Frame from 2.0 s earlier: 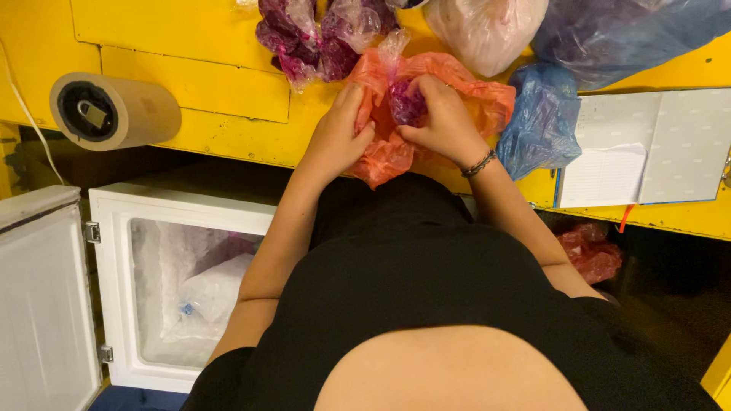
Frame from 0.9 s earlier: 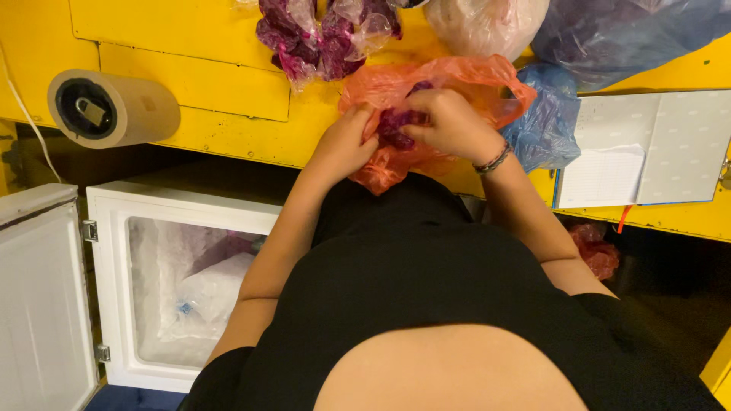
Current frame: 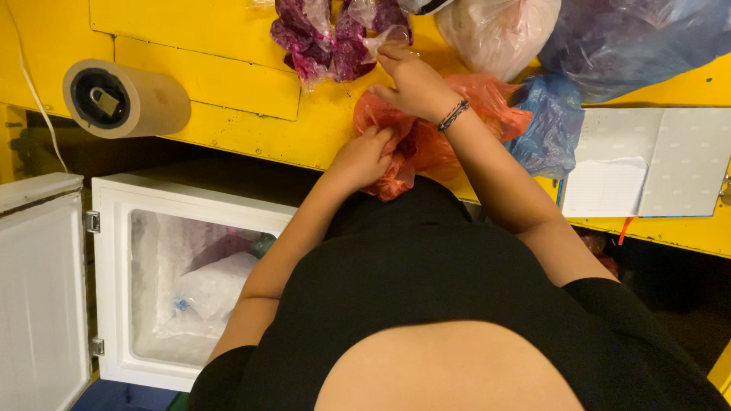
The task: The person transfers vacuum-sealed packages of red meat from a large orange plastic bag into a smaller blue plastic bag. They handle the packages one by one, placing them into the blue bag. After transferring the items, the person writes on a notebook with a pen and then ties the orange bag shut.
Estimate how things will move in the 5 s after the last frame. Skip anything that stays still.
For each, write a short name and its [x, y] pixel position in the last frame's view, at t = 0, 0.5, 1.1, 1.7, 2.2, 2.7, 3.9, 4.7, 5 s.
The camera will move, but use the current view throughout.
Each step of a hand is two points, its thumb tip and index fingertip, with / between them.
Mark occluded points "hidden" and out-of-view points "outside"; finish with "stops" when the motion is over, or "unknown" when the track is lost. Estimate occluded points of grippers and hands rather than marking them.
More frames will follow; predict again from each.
small clear packet of purple-red food: [353, 55] [353, 55] [359, 66] [362, 74] [383, 72] [426, 112] [430, 124] hidden hidden
left hand: [390, 153]/[392, 136] [388, 155]/[393, 127] [387, 155]/[393, 124] [387, 156]/[390, 129] [388, 157]/[385, 133] [386, 141]/[373, 98] [400, 153]/[400, 115] [404, 162]/[410, 141] [404, 162]/[410, 137]
right hand: [375, 91]/[379, 57] [382, 82]/[363, 24] [394, 76]/[388, 63] [393, 69]/[394, 65] [410, 75]/[413, 71] [451, 120]/[455, 123] [430, 150]/[437, 146] [407, 117]/[407, 93] [400, 118]/[407, 81]

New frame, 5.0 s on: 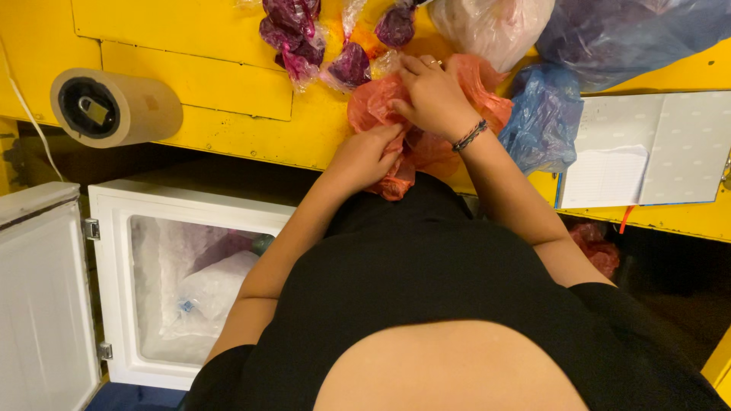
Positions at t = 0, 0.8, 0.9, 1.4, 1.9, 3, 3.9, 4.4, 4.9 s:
orange plastic bag: [420, 123] [421, 124] [422, 124] [418, 128] [416, 115] [430, 109] [430, 111] [425, 117] [433, 121]
small clear packet of purple-red food: [395, 26] [401, 42] [401, 24] [438, 64] [421, 116] [409, 117] [407, 124] hidden hidden
left hand: [398, 151]/[404, 125] [395, 150]/[395, 135] [395, 147]/[399, 123] [383, 117]/[378, 92] [372, 104]/[367, 89] [375, 111]/[371, 91] [392, 125]/[390, 115] [401, 140]/[399, 117] [401, 144]/[392, 145]
right hand: [393, 106]/[399, 67] [406, 89]/[417, 22] [410, 87]/[422, 18] [452, 90]/[468, 35] [445, 109]/[445, 103] [409, 118]/[401, 109] [406, 131]/[402, 117] [400, 93]/[391, 75] [356, 86]/[354, 46]

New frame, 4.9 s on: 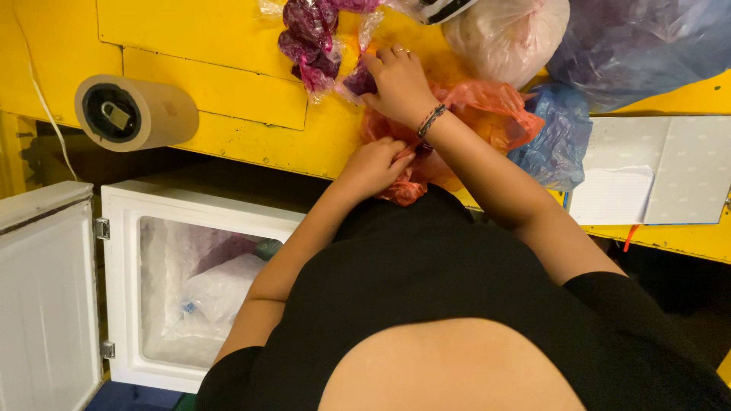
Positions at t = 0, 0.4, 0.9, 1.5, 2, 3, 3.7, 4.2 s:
small clear packet of purple-red food: [361, 79] [357, 80] [359, 81] [365, 72] [431, 81] [445, 136] [446, 131] [445, 130]
left hand: [411, 157]/[402, 157] [409, 156]/[400, 158] [410, 156]/[402, 156] [407, 154]/[396, 156] [399, 136]/[402, 125] [397, 130]/[389, 109] [405, 138]/[395, 103] [403, 137]/[393, 102]
right hand: [368, 98]/[368, 59] [363, 100]/[363, 53] [363, 102]/[365, 54] [362, 94]/[367, 42] [430, 117]/[436, 53] [444, 156]/[449, 115] [453, 152]/[458, 115] [450, 150]/[454, 117]

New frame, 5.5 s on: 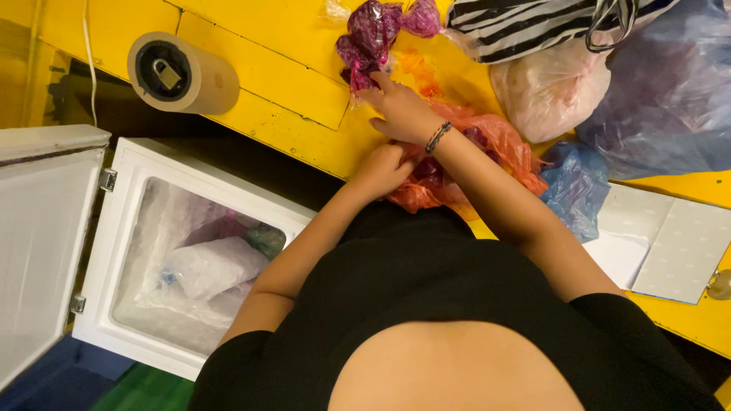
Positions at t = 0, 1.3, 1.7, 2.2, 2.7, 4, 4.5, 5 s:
small clear packet of purple-red food: [362, 62] [376, 65] [412, 71] [471, 107] [483, 145] [432, 165] stops
left hand: [416, 160]/[411, 153] [418, 160]/[416, 139] [417, 156]/[415, 133] [417, 154]/[413, 138] [420, 149]/[416, 135] [399, 167]/[414, 145] [403, 166]/[412, 144] [411, 167]/[416, 144]
right hand: [374, 122]/[360, 93] [382, 117]/[380, 64] [421, 131]/[428, 77] [489, 157]/[499, 115] [516, 171]/[517, 152] [427, 219]/[412, 177] [428, 225]/[421, 200] [405, 200]/[422, 153]

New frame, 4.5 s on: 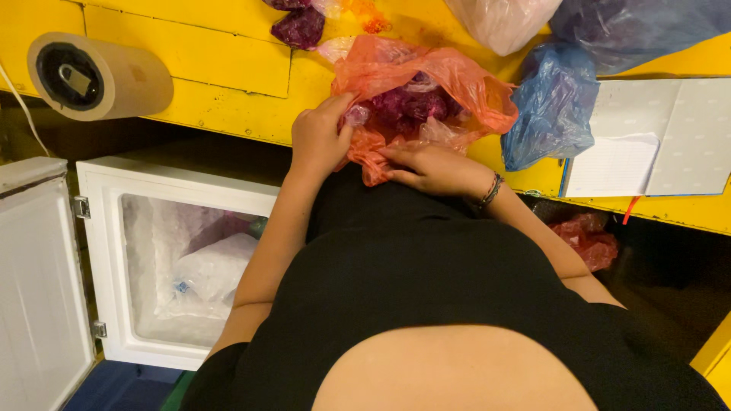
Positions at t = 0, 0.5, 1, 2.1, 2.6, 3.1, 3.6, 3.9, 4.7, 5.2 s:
small clear packet of purple-red food: [299, 29] [299, 29] [299, 29] [299, 29] [299, 29] [299, 29] [299, 29] [299, 29] [303, 53] [315, 41]
left hand: [351, 121]/[354, 94] [359, 120]/[358, 93] [358, 118]/[353, 91] [354, 111]/[351, 86] [356, 121]/[353, 95] [355, 127]/[352, 103] [352, 130]/[352, 108] [352, 131]/[353, 110] [351, 133]/[355, 105] [358, 127]/[356, 94]
right hand: [390, 179]/[380, 153] [369, 157]/[378, 101] [375, 160]/[373, 113] [393, 134]/[399, 85] [354, 105]/[346, 72] [324, 88]/[324, 64] [325, 90]/[328, 55] [330, 88]/[323, 50] [316, 88]/[309, 37] [349, 104]/[330, 39]

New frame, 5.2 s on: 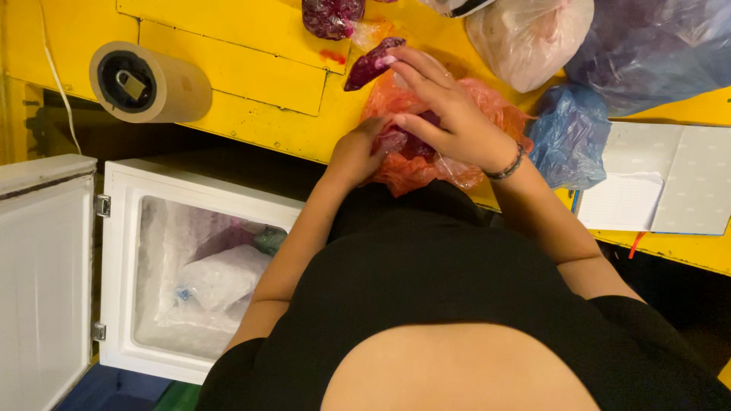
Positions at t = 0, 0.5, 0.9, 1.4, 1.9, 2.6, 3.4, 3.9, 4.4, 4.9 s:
small clear packet of purple-red food: [373, 64] [414, 108] [419, 122] [417, 120] [412, 120] hidden hidden hidden hidden hidden
small clear packet of purple-red food: [342, 2] [342, 2] [342, 2] [342, 2] [342, 2] [342, 2] [342, 2] [344, 16] [359, 30] [371, 40]
small clear packet of dark purple food: [327, 17] [327, 17] [327, 17] [327, 17] [327, 17] [327, 17] [316, 24] [316, 33] [325, 36] [325, 36]
left hand: [389, 146]/[391, 115] [394, 143]/[374, 97] [388, 146]/[375, 91] [384, 146]/[374, 89] [382, 143]/[370, 86] [384, 151]/[378, 108] [379, 153]/[378, 116] [378, 153]/[379, 118] [377, 154]/[378, 119] [377, 155]/[381, 111]
right hand: [400, 123]/[392, 63] [441, 156]/[433, 107] [430, 159]/[431, 114] [415, 167]/[418, 129] [416, 162]/[421, 128] [393, 109]/[387, 69] [356, 93]/[359, 46] [366, 103]/[368, 48] [374, 91]/[378, 25] [379, 92]/[379, 26]

